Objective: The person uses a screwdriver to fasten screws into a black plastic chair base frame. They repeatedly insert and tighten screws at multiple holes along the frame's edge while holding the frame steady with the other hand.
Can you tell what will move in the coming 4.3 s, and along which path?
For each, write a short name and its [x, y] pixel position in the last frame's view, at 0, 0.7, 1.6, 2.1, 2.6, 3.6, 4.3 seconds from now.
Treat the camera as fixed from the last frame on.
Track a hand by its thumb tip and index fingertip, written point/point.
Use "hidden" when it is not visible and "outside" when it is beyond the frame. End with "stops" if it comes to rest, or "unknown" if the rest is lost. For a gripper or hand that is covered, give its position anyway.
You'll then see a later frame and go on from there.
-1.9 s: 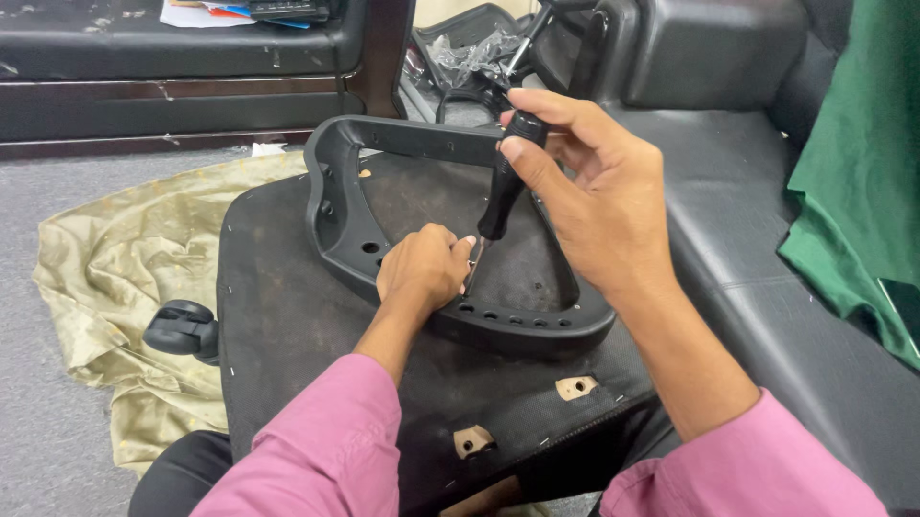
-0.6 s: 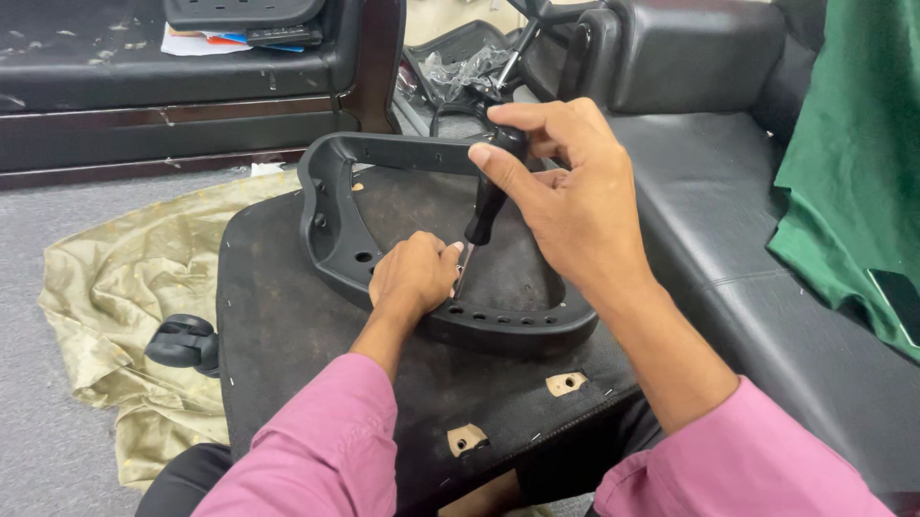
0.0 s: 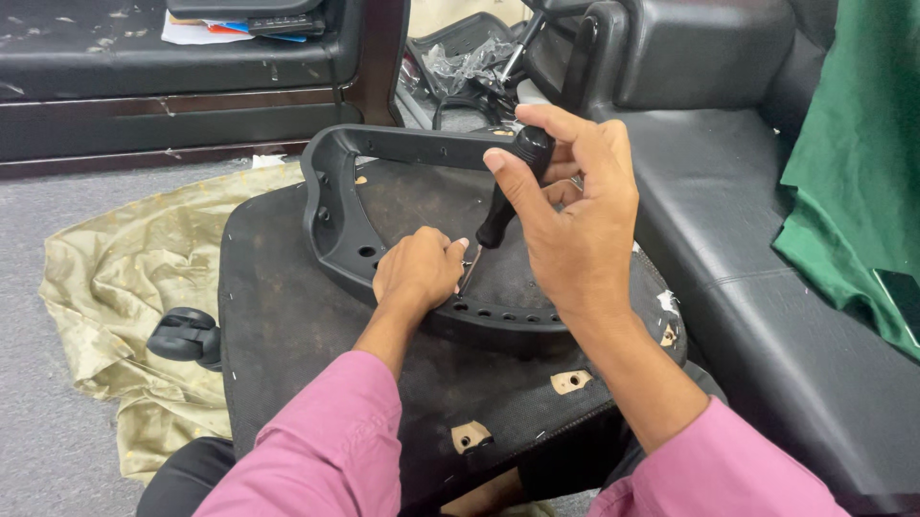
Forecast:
black-handled screwdriver: [505, 205] [491, 197] [486, 194] [487, 205] [496, 201] [567, 230] [575, 234]
black plastic chair frame with holes: [453, 238] [452, 237] [449, 236] [452, 240] [453, 240] [433, 225] [421, 222]
left hand: [463, 242]/[454, 272] [462, 243]/[453, 270] [462, 244]/[451, 271] [464, 243]/[452, 269] [463, 242]/[455, 271] [409, 226]/[418, 271] [408, 230]/[406, 248]
right hand: [490, 153]/[519, 108] [497, 143]/[509, 109] [487, 166]/[492, 111] [463, 178]/[482, 106] [479, 185]/[511, 101] [554, 217]/[598, 186] [569, 228]/[612, 212]

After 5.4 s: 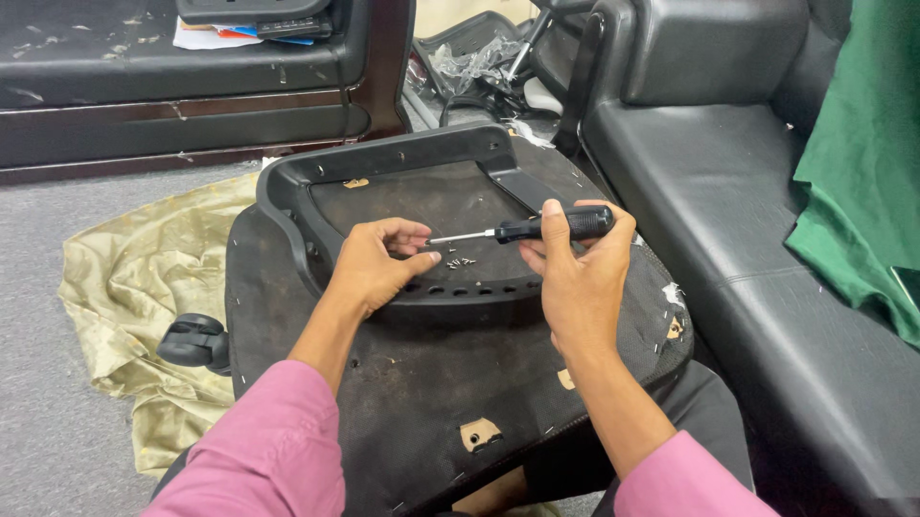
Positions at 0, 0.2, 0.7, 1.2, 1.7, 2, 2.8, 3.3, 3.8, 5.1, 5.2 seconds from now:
black-handled screwdriver: [532, 228] [531, 230] [542, 226] [591, 196] [536, 206] [530, 214] [506, 219] [512, 221] [489, 220] [449, 217] [451, 213]
black plastic chair frame with holes: [431, 223] [431, 223] [431, 224] [438, 240] stops
small metal screw: [427, 241] [429, 245] hidden hidden hidden hidden [424, 287] [435, 292] stops
left hand: [433, 260]/[427, 237] [431, 255]/[425, 246] [418, 247]/[412, 256] [450, 254]/[447, 259] [420, 254]/[417, 238] [421, 253]/[421, 247] [413, 280]/[419, 272] [425, 301]/[428, 287] [426, 305]/[427, 292] stops
right hand: [550, 206]/[578, 207] [549, 208]/[577, 208] [550, 210]/[585, 205] [616, 174]/[655, 171] [553, 162]/[599, 149] [547, 173]/[592, 154] [515, 185]/[556, 154] [524, 182]/[558, 154] [490, 183]/[526, 137] [441, 179]/[458, 139] [444, 173]/[462, 143]

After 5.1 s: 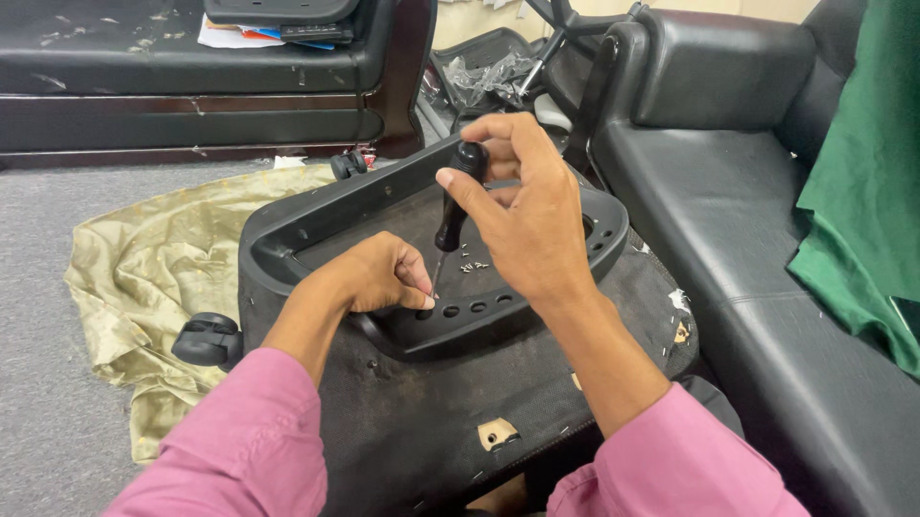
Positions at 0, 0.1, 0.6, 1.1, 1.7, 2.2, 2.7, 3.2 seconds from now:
right hand: [447, 177]/[466, 137] [450, 170]/[470, 141] [483, 147]/[476, 131] [464, 173]/[468, 142] [481, 166]/[478, 134] [469, 170]/[482, 156] [478, 187]/[473, 159] [481, 185]/[481, 158]

